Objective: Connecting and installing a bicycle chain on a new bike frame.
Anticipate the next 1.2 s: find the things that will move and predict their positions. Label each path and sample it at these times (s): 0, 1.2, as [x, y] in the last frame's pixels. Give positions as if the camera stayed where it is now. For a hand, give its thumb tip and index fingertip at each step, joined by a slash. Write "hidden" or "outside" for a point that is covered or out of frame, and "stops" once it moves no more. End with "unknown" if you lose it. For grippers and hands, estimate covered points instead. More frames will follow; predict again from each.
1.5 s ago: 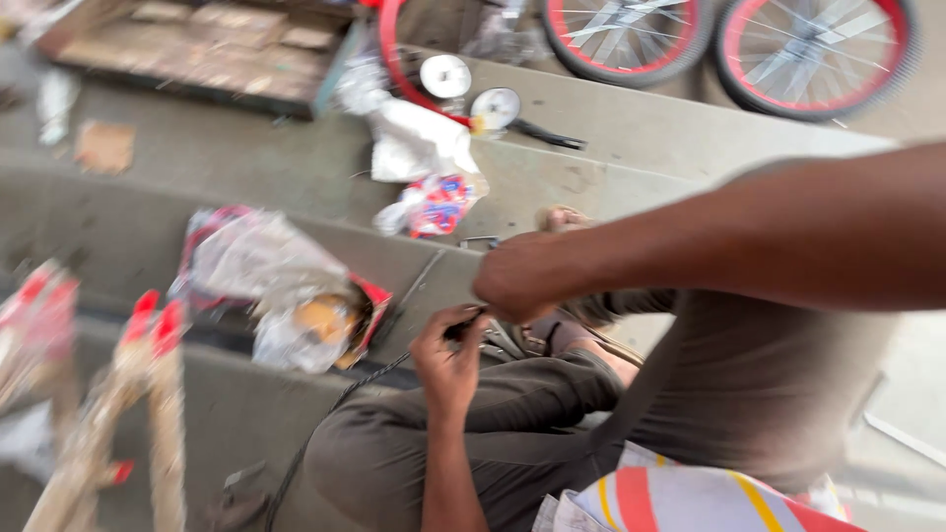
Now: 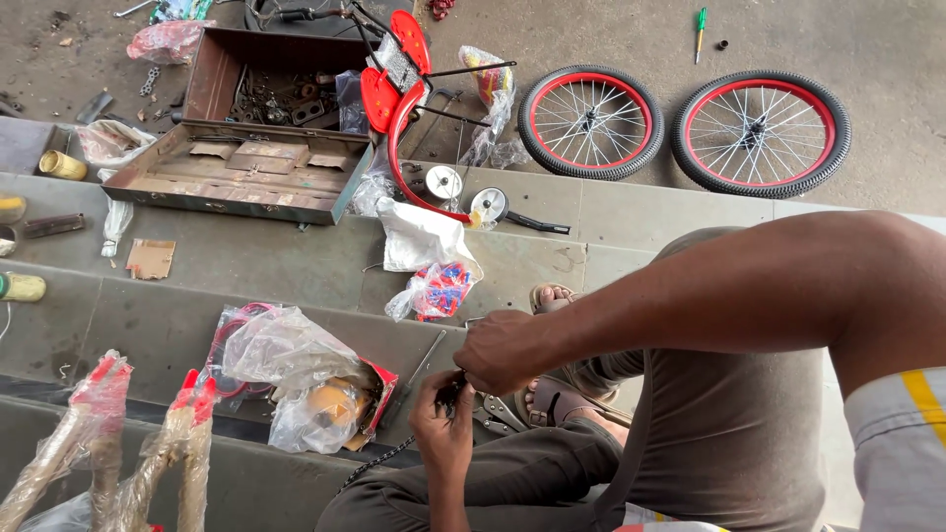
black bicycle chain: [387, 454] [354, 390]
left hand: [468, 385]/[459, 374] [302, 488]/[284, 499]
right hand: [474, 378]/[495, 367] [432, 298]/[414, 271]

